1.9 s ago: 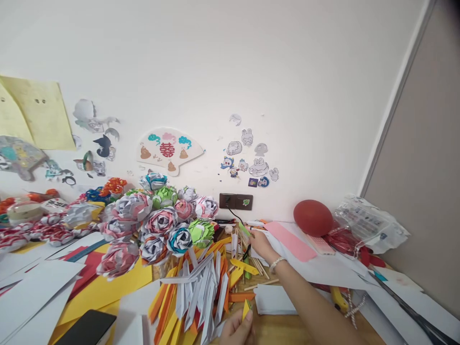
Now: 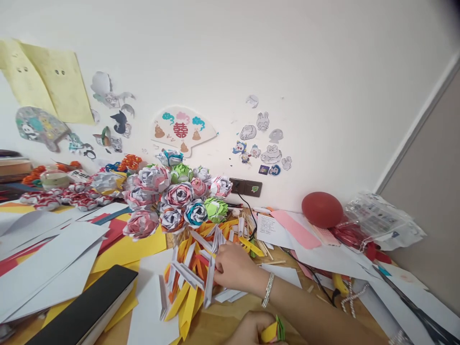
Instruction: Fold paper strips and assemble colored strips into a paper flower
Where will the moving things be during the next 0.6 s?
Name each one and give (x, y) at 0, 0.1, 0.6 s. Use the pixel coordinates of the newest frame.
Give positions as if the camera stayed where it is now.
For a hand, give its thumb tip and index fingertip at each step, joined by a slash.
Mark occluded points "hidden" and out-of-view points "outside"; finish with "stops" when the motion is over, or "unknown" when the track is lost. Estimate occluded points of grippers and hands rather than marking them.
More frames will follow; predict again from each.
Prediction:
bunch of folded colored paper strips: (272, 332) (271, 329) (243, 281)
folded green paper strip: (280, 329) (278, 326) (258, 287)
folded red paper strip: (212, 260) (212, 255) (253, 267)
left hand: outside/(268, 344) outside/(269, 342) (256, 278)/(255, 291)
right hand: (219, 271)/(224, 275) (223, 266)/(228, 272) (266, 279)/(261, 276)

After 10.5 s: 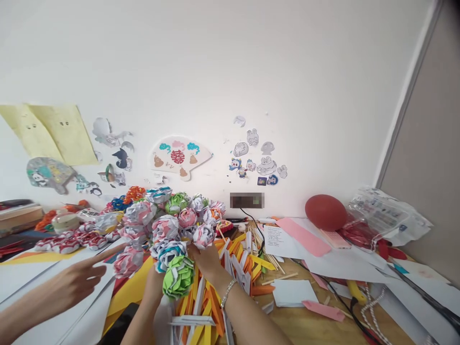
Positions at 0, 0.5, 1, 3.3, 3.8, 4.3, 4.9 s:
bunch of folded colored paper strips: hidden hidden (170, 261) (163, 275) (186, 294) (225, 296) (228, 300)
folded red paper strip: hidden hidden hidden (164, 302) (187, 331) (244, 304) (247, 295)

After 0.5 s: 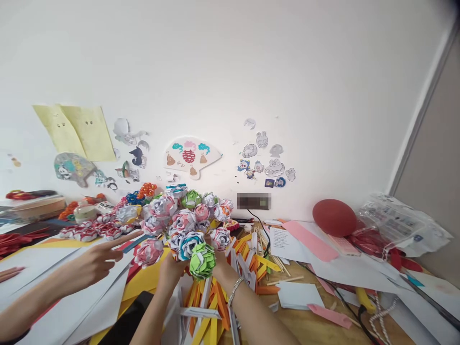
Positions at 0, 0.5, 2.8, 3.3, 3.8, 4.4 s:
bunch of folded colored paper strips: hidden (179, 254) (173, 266) (196, 284) (232, 290) (234, 294)
folded red paper strip: hidden hidden (173, 292) (196, 319) (249, 300) (252, 291)

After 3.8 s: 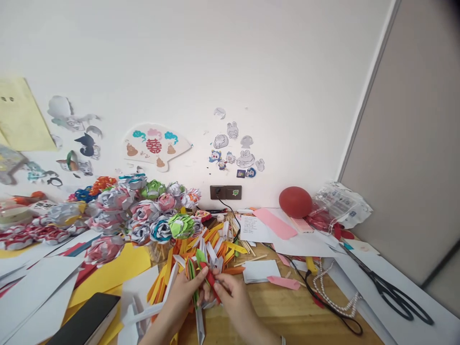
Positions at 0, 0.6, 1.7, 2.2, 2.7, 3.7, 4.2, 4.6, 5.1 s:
bunch of folded colored paper strips: (194, 277) (198, 281) (207, 285) (208, 286) (206, 286) (214, 294) (207, 289) (202, 285) (196, 280)
folded red paper strip: (212, 284) (217, 275) (219, 284) (221, 283) (220, 285) hidden hidden hidden hidden
folded pink paper strip: (284, 283) (284, 283) (274, 285) (263, 284) (259, 286) (228, 292) (221, 286) (216, 282) (210, 276)
left hand: (211, 265)/(210, 279) (217, 273)/(216, 286) (222, 277)/(225, 294) (223, 279)/(226, 296) (222, 278)/(224, 293) (232, 289)/(231, 310) unknown
right hand: (214, 285)/(208, 283) (221, 284)/(221, 297) (273, 277)/(273, 272) (264, 282)/(267, 288) (260, 283)/(254, 286) (233, 273)/(230, 273) (202, 270)/(201, 269) (211, 260)/(208, 262) (235, 269)/(226, 256)

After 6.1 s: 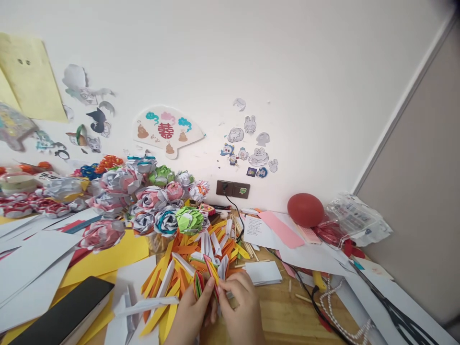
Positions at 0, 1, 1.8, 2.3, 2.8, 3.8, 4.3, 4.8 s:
bunch of folded colored paper strips: (201, 285) (218, 294) (221, 296) (230, 289) (218, 305) (222, 285) (225, 292) (225, 289)
left hand: (218, 277)/(214, 306) (229, 292)/(228, 324) (235, 301)/(232, 318) (222, 286)/(227, 281) (220, 278)/(220, 287) (229, 292)/(232, 278) (233, 297)/(239, 296) (231, 296)/(238, 300)
right hand: (226, 286)/(218, 292) (225, 280)/(226, 284) (229, 272)/(233, 275) (243, 273)/(237, 265) (227, 292)/(223, 279) (227, 279)/(228, 271) (228, 280)/(228, 275) (227, 277)/(228, 281)

